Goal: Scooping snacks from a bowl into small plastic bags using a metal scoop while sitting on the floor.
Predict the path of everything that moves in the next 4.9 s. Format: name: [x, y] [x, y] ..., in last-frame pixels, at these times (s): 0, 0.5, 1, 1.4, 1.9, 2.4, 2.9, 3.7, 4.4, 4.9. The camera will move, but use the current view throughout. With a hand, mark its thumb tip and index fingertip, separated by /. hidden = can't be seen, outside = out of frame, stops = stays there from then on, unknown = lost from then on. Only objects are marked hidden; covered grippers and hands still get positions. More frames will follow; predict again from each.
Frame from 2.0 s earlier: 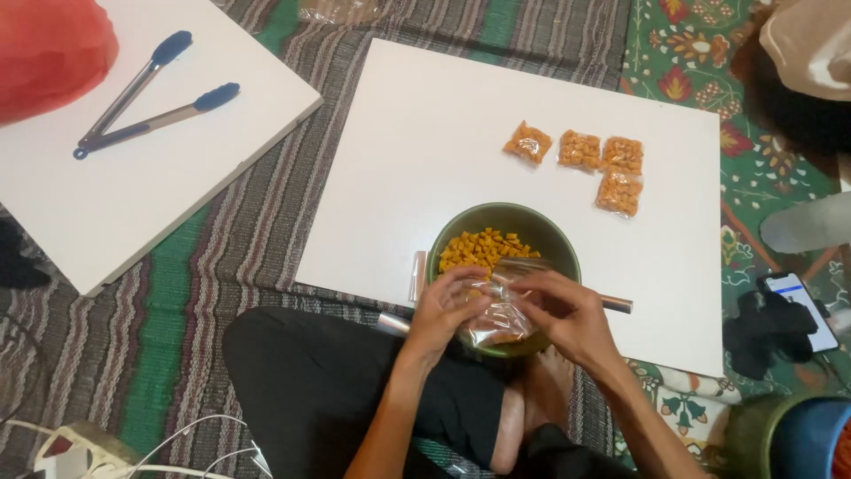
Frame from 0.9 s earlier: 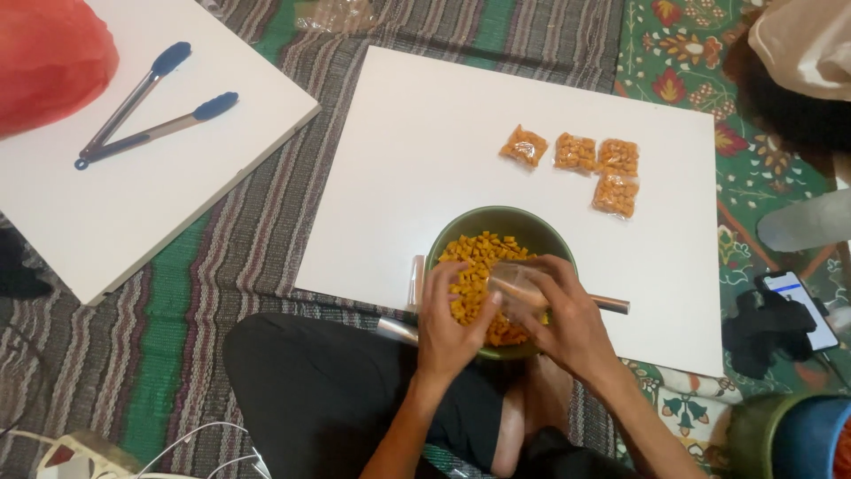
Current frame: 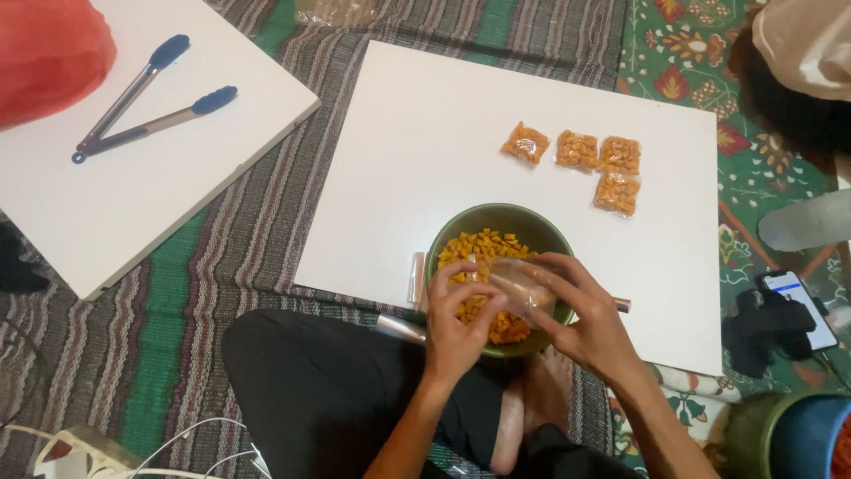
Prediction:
small clear plastic bag: [513, 291] [517, 300] [517, 284] [522, 301] [534, 307] [523, 301] [524, 300] [527, 315] [428, 271] [429, 273]
metal scoop: [536, 281] [536, 281] [536, 281] [536, 281] [536, 281] [536, 281] [536, 281] [536, 281] [521, 260] [536, 279]
left hand: [505, 298]/[501, 297] [513, 292]/[513, 293] [487, 304]/[489, 301] [512, 321]/[520, 254] [543, 306]/[546, 267] [519, 307]/[525, 259] [538, 310]/[562, 279] [514, 323]/[543, 266] [450, 260]/[432, 242] [450, 263]/[433, 244]
right hand: [521, 312]/[518, 270] [524, 309]/[514, 291] [519, 314]/[527, 259] [513, 328]/[519, 275] [519, 319]/[530, 294] [521, 308]/[528, 287] [520, 317]/[525, 297] [526, 328]/[523, 317] [547, 273]/[550, 245] [579, 283]/[559, 266]

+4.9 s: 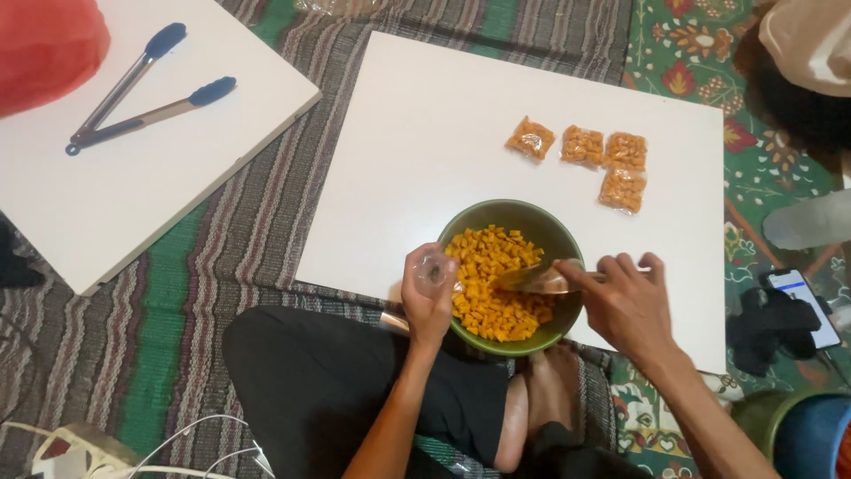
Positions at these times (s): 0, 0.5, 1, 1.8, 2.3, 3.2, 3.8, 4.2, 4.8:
small clear plastic bag: [433, 273] [439, 274] [442, 274] [434, 271] [434, 271] [438, 270] [436, 272] [441, 269] [473, 279]
metal scoop: [543, 279] [532, 277] [522, 275] [511, 248] [544, 289] [550, 281] [543, 249] [546, 299] [534, 269]
left hand: [456, 263]/[438, 244] [460, 265]/[444, 245] [465, 266]/[447, 246] [455, 261]/[443, 241] [456, 260]/[443, 241] [458, 267]/[446, 247] [458, 264]/[446, 244] [464, 264]/[449, 243] [478, 284]/[470, 254]
right hand: [584, 284]/[565, 267] [568, 281]/[540, 258] [538, 292]/[521, 271] [547, 245]/[529, 236] [591, 285]/[560, 267] [595, 280]/[565, 255] [585, 255]/[562, 236] [586, 300]/[560, 278] [561, 262]/[545, 245]

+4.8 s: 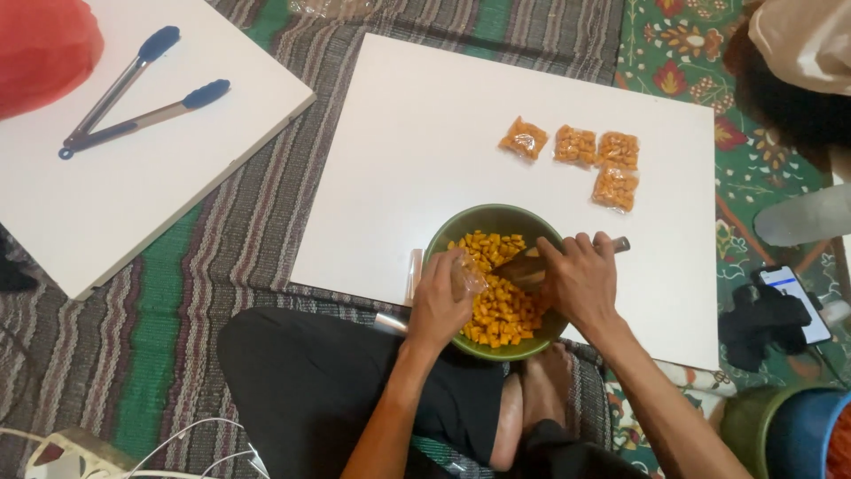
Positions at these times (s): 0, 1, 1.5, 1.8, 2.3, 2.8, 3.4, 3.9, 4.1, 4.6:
small clear plastic bag: [467, 278] [454, 282] [495, 321] [490, 321] [489, 314] [493, 307] [497, 307] [492, 303] [490, 306] [499, 303]
metal scoop: [528, 267] [556, 262] [545, 260] [549, 271] [542, 273] [548, 269] [571, 262] [539, 296] [528, 280] [528, 280]
left hand: [472, 283]/[464, 253] [479, 287]/[456, 245] [532, 332]/[505, 326] [505, 327]/[506, 292] [512, 335]/[503, 307] [507, 326]/[510, 291] [509, 330]/[506, 285] [519, 326]/[511, 281] [516, 325]/[510, 284] [517, 324]/[517, 288]
right hand: [555, 261]/[539, 244] [587, 258]/[575, 236] [580, 246]/[562, 218] [580, 254]/[562, 228] [575, 254]/[553, 239] [586, 245]/[575, 233] [638, 244]/[604, 225] [564, 293]/[547, 260] [518, 325]/[510, 277] [532, 315]/[514, 310]

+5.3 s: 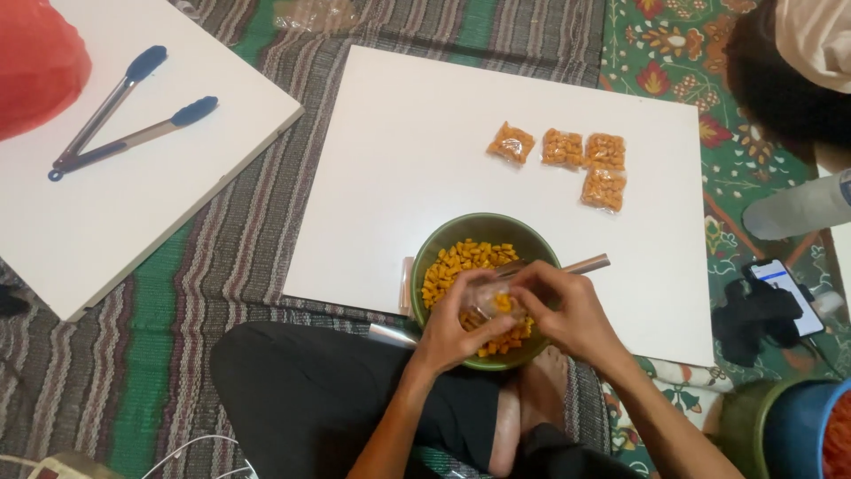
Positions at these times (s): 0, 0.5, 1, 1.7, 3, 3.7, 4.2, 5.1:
small clear plastic bag: [492, 303] [503, 304] [491, 308] [510, 297] [514, 301] [515, 305] [510, 315] [509, 321]
left hand: [514, 320]/[496, 271] [487, 300]/[491, 293] [478, 293]/[479, 281] [504, 312]/[505, 286] [508, 308]/[503, 287] [509, 325]/[498, 287] [513, 322]/[499, 311] [484, 299]/[494, 291]
right hand: [515, 299]/[510, 289] [521, 302]/[522, 276] [511, 311]/[498, 304] [543, 306]/[536, 276] [526, 332]/[515, 277] [527, 342]/[517, 275] [525, 348]/[508, 282] [534, 347]/[520, 288]

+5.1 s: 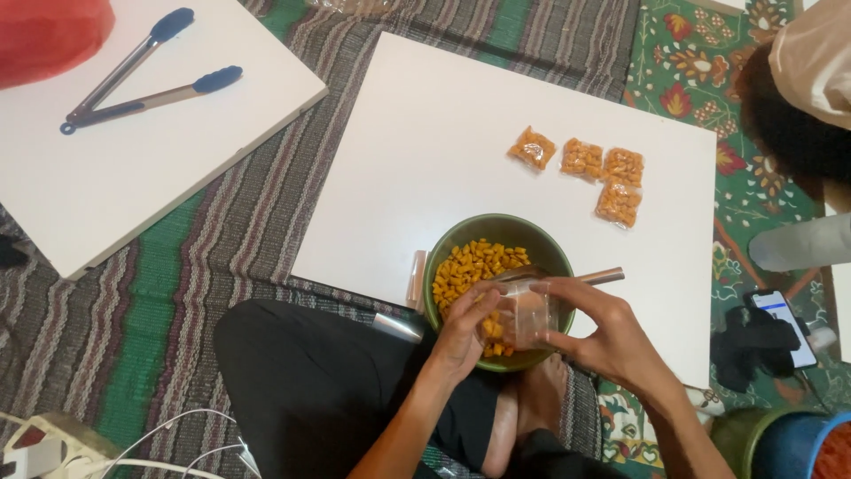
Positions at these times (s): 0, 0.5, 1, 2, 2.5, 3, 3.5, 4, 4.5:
small clear plastic bag: [519, 321] [518, 315] [517, 320] [472, 312] [450, 298] [446, 293] [492, 310] [495, 305] [457, 286]
metal scoop: [524, 283] [524, 283] [524, 283] [525, 292] [513, 294] [530, 288] [569, 291] [575, 288] [527, 288]
left hand: [495, 296]/[504, 290] [498, 299]/[504, 299] [504, 319]/[506, 271] [501, 303]/[494, 280] [480, 293]/[464, 271] [479, 287]/[461, 264] [517, 317]/[497, 284] [507, 308]/[497, 278] [482, 276]/[483, 277]
right hand: [542, 348]/[534, 288] [536, 335]/[544, 336] [534, 348]/[525, 291] [549, 286]/[569, 259] [528, 279]/[546, 276] [558, 273]/[572, 279] [609, 281]/[622, 281] [626, 253]/[654, 261] [553, 311]/[567, 280]

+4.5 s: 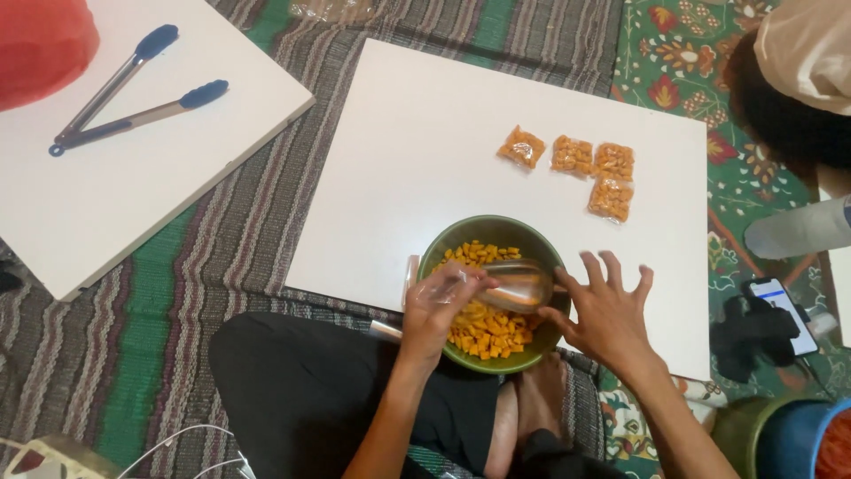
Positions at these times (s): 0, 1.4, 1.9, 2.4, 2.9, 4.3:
small clear plastic bag: [449, 289] [516, 305] [515, 317] [518, 317] [515, 322] [507, 318]
left hand: [474, 278]/[475, 279] [504, 299]/[492, 274] [510, 307]/[508, 296] [514, 308]/[511, 290] [500, 303]/[500, 296] [512, 314]/[501, 290]
right hand: [548, 309]/[561, 278] [519, 309]/[520, 290] [512, 314]/[515, 299] [511, 309]/[518, 297] [506, 318]/[512, 305] [546, 323]/[524, 309]

